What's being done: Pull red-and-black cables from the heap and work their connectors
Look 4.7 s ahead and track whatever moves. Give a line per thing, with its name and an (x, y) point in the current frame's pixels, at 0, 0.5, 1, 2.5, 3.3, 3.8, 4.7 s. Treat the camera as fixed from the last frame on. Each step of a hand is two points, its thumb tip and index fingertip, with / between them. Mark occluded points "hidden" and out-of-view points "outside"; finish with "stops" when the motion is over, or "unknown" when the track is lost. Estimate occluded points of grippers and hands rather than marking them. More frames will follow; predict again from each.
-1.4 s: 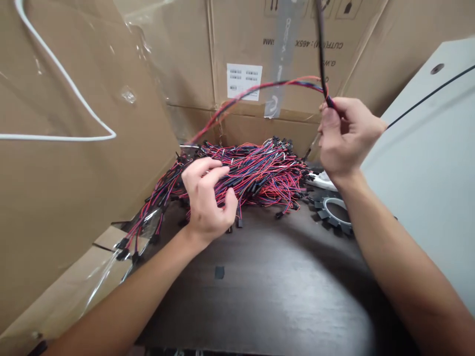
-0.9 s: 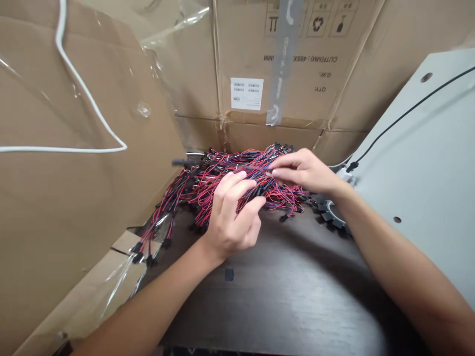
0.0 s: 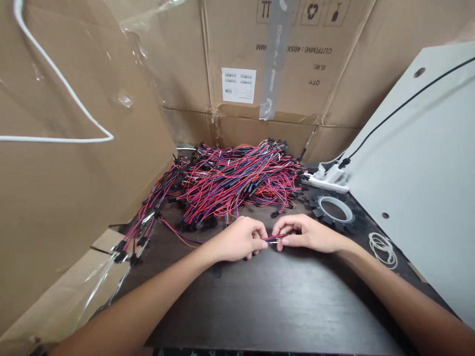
red-and-black cable harness: (219, 244) (224, 243) (217, 243) (236, 222) (233, 258) (231, 254) (245, 270)
left hand: (267, 245)/(266, 246) (274, 240)/(267, 245) (274, 231)/(264, 231) (165, 168)/(153, 165) (226, 219)/(221, 222) (230, 209)/(224, 213) (270, 281)/(264, 275)
right hand: (279, 244)/(275, 238) (280, 226)/(283, 230) (284, 213)/(277, 225) (271, 236)/(265, 240) (284, 283)/(271, 277) (282, 281)/(271, 277) (282, 266)/(277, 270)

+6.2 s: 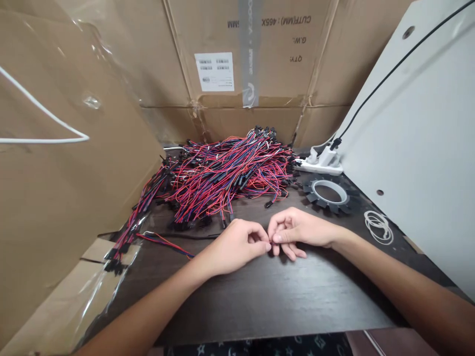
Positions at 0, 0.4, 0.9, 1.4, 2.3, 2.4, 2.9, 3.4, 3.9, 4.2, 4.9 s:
red-and-black cable harness: (215, 250) (217, 248) (215, 249) (208, 249) (205, 246) (205, 247) (205, 246) (207, 244) stops
left hand: (272, 247)/(270, 252) (271, 243)/(268, 248) (277, 250)/(266, 247) (266, 240)/(264, 241) (261, 236)/(265, 240) (260, 236)/(267, 241) (262, 242)/(266, 245) (255, 239)/(262, 246) (260, 239)/(261, 244) (264, 245)/(262, 248) (257, 240)/(259, 245)
right hand: (273, 242)/(273, 243) (269, 234)/(270, 235) (267, 232)/(270, 234) (263, 240)/(267, 237) (271, 237)/(268, 237) (271, 237)/(269, 237) (275, 240)/(272, 241) (276, 245)/(272, 244) (268, 243)/(268, 242) (265, 246)/(269, 248) (271, 241)/(279, 244)

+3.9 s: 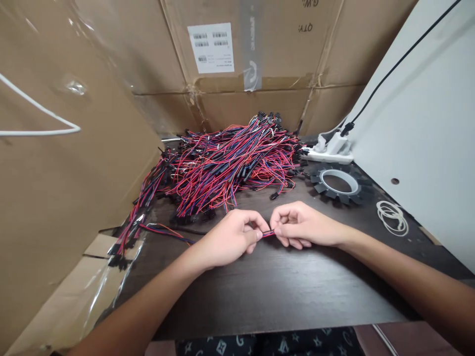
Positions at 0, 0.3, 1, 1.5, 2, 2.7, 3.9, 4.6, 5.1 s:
red-and-black cable harness: (209, 238) (209, 239) (209, 236) (209, 237) (214, 234) (219, 236) stops
left hand: (266, 232)/(267, 238) (271, 238)/(268, 241) (262, 233)/(264, 238) (257, 230)/(262, 238) (261, 226)/(267, 234) (251, 230)/(256, 236) (266, 236)/(266, 242) (260, 238)/(264, 241) (257, 240)/(261, 242)
right hand: (274, 236)/(274, 236) (271, 239)/(275, 241) (278, 234)/(286, 237) (278, 232)/(281, 235) (271, 233)/(278, 238) (282, 230)/(290, 234) (278, 238)/(284, 243) (275, 219)/(279, 236) (281, 234)/(283, 236)

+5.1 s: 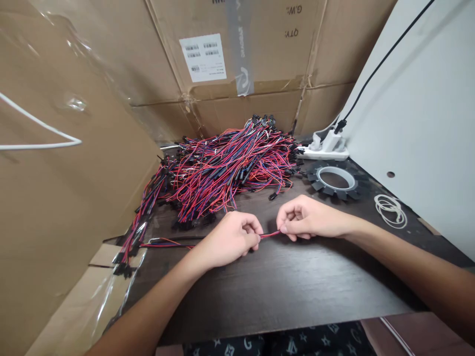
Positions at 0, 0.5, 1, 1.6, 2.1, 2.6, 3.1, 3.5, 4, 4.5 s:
left hand: (258, 241)/(262, 242) (267, 234)/(264, 240) (266, 236)/(269, 243) (267, 237)/(269, 247) (272, 231)/(266, 236) (266, 235)/(270, 240) (261, 232)/(260, 241) (256, 234)/(261, 240) (256, 236)/(262, 243) (259, 238)/(265, 245)

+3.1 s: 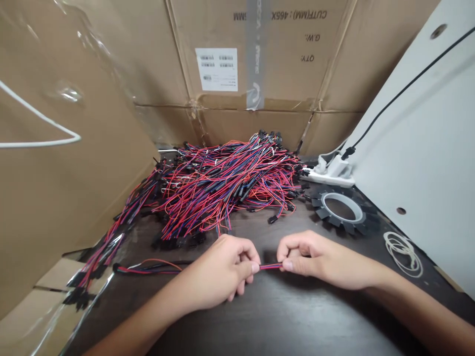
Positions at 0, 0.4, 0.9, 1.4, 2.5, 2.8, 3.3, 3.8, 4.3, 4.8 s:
red-and-black cable harness: (215, 267) (209, 267) (210, 270) (210, 272) (214, 275) stops
left hand: (258, 265)/(255, 276) (253, 267)/(257, 276) (252, 270)/(258, 280) (255, 272)/(261, 283) (263, 278)/(264, 287) (264, 275)/(264, 285) stops
right hand: (277, 269)/(287, 272) (277, 266)/(284, 273) (282, 273)/(277, 281) (286, 275)/(278, 283) (275, 283)/(271, 287) (276, 283)/(271, 286) (270, 280)/(270, 287) (271, 274)/(276, 288) (278, 276)/(279, 288) (275, 274)/(272, 283)

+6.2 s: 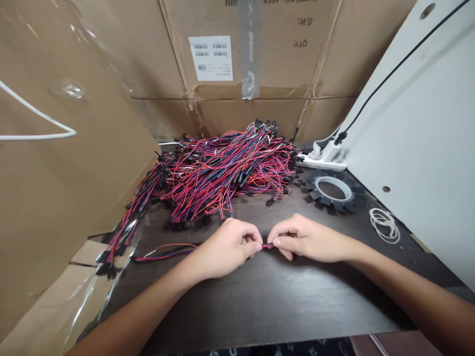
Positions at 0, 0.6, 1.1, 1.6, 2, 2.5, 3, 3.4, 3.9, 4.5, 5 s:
red-and-black cable harness: (219, 248) (218, 246) (216, 242) (213, 241) (212, 241) (209, 247) stops
left hand: (262, 244)/(261, 254) (260, 241)/(259, 250) (257, 236)/(254, 243) (253, 233)/(251, 240) (252, 233)/(253, 238) (266, 241)/(265, 250) (265, 240)/(264, 250) (265, 237)/(264, 244) (265, 240)/(264, 247) stops
right hand: (273, 245)/(272, 255) (272, 217)/(270, 241) (275, 228)/(277, 242) (277, 231)/(278, 239) (276, 228)/(277, 238) (272, 237)/(273, 247) (272, 241)/(275, 244) stops

